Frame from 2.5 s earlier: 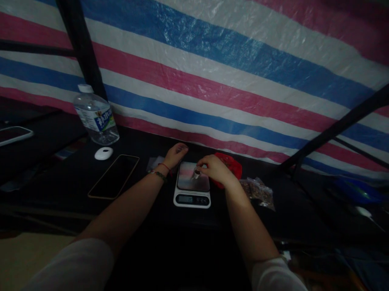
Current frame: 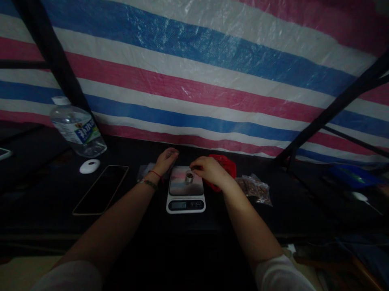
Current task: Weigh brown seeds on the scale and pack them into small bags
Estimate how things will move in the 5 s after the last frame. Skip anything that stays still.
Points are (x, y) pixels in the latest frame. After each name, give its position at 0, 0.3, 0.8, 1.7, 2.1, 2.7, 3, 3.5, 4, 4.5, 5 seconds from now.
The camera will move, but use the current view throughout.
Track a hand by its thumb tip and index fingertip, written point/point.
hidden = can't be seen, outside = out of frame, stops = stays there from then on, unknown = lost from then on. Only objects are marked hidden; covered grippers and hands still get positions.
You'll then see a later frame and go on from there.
right hand: (195, 170)/(189, 169) (190, 176)/(186, 177) (186, 176)/(183, 174) (197, 182)/(193, 183) (199, 178)/(195, 179) (200, 182)/(199, 182) (195, 171)/(193, 171) (219, 168)/(217, 169) (217, 180)/(212, 177) (216, 185)/(212, 174) (221, 181)/(214, 177)

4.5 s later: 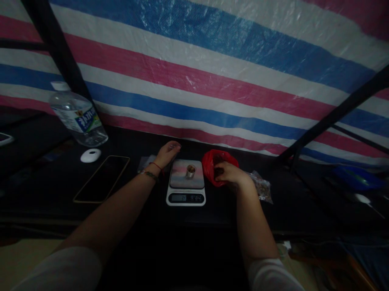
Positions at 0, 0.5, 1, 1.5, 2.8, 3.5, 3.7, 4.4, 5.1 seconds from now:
right hand: (217, 179)/(213, 168) (221, 176)/(215, 172) (220, 177)/(214, 170) (220, 174)/(214, 171) (190, 170)/(185, 165) (207, 155)/(202, 152) (215, 154)/(207, 146) (220, 157)/(214, 157) (218, 168)/(213, 166)

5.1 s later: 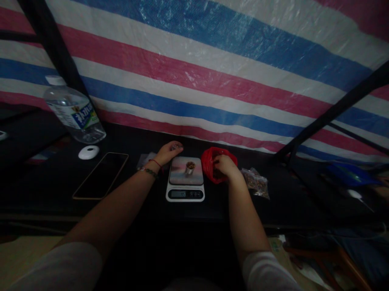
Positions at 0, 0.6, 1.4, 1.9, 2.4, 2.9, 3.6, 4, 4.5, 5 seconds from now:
right hand: (217, 165)/(211, 163) (215, 170)/(212, 166) (217, 166)/(214, 164) (217, 166)/(215, 164) (217, 166)/(215, 165) (200, 160)/(198, 160) (193, 165)/(190, 165) (192, 164)/(190, 165) (188, 169)/(185, 168) (187, 165)/(184, 166)

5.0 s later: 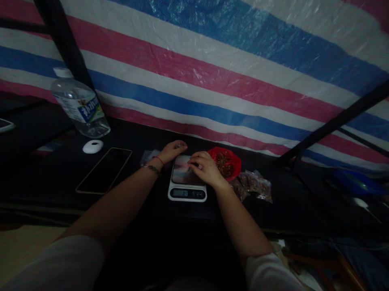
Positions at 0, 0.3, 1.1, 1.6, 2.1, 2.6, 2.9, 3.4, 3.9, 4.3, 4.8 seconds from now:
right hand: (190, 164)/(187, 165) (192, 164)/(188, 165) (220, 153)/(212, 149) (220, 154)/(211, 149) (212, 154)/(205, 151) (195, 163)/(192, 162) (195, 163)/(193, 163) (214, 151)/(213, 152) (222, 149)/(218, 149) (207, 153)/(201, 152) (199, 161)/(197, 154)

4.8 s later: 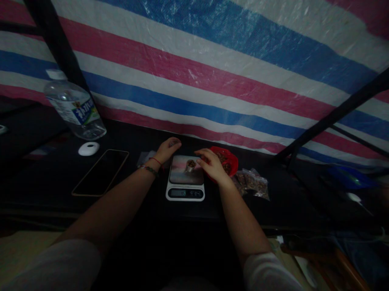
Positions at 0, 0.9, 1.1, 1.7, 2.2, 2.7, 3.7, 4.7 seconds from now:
small metal cup: (190, 167) (200, 153) (197, 153) (196, 151) (197, 151) (197, 151) hidden hidden
small clear zip bag: (173, 143) (187, 152) (189, 154) (189, 153) (188, 153) (185, 151) hidden (203, 157)
left hand: (180, 144)/(180, 143) (193, 162)/(192, 152) (195, 164)/(194, 154) (197, 162)/(193, 152) (196, 161)/(192, 152) (192, 158)/(189, 150) unknown
right hand: (196, 160)/(194, 154) (197, 157)/(201, 144) (195, 158)/(199, 149) (198, 156)/(198, 144) (200, 156)/(201, 144) (198, 157)/(200, 142) (192, 166)/(190, 163) (207, 152)/(206, 153)

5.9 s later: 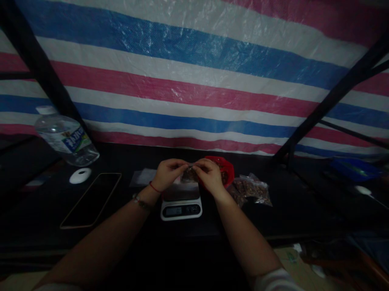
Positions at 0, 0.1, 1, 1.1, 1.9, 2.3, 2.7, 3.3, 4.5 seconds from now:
small clear zip bag: (189, 173) (189, 173) (190, 175) (189, 175) (243, 187) (258, 191) stops
small clear zip bag: hidden hidden hidden hidden hidden (156, 176) (155, 176) (167, 163) (187, 174)
left hand: (188, 166)/(188, 165) (188, 166)/(188, 165) (190, 170)/(191, 169) (190, 170)/(191, 169) (164, 152)/(164, 153) (154, 178)/(153, 172) (151, 174)/(153, 173) (163, 160)/(167, 152) (187, 170)/(187, 169)
right hand: (194, 167)/(193, 168) (194, 166)/(194, 167) (192, 169)/(192, 172) (192, 169)/(191, 171) (249, 173)/(246, 174) (230, 165)/(225, 161) (198, 158)/(192, 156) (189, 168)/(187, 163) (191, 164)/(190, 167)

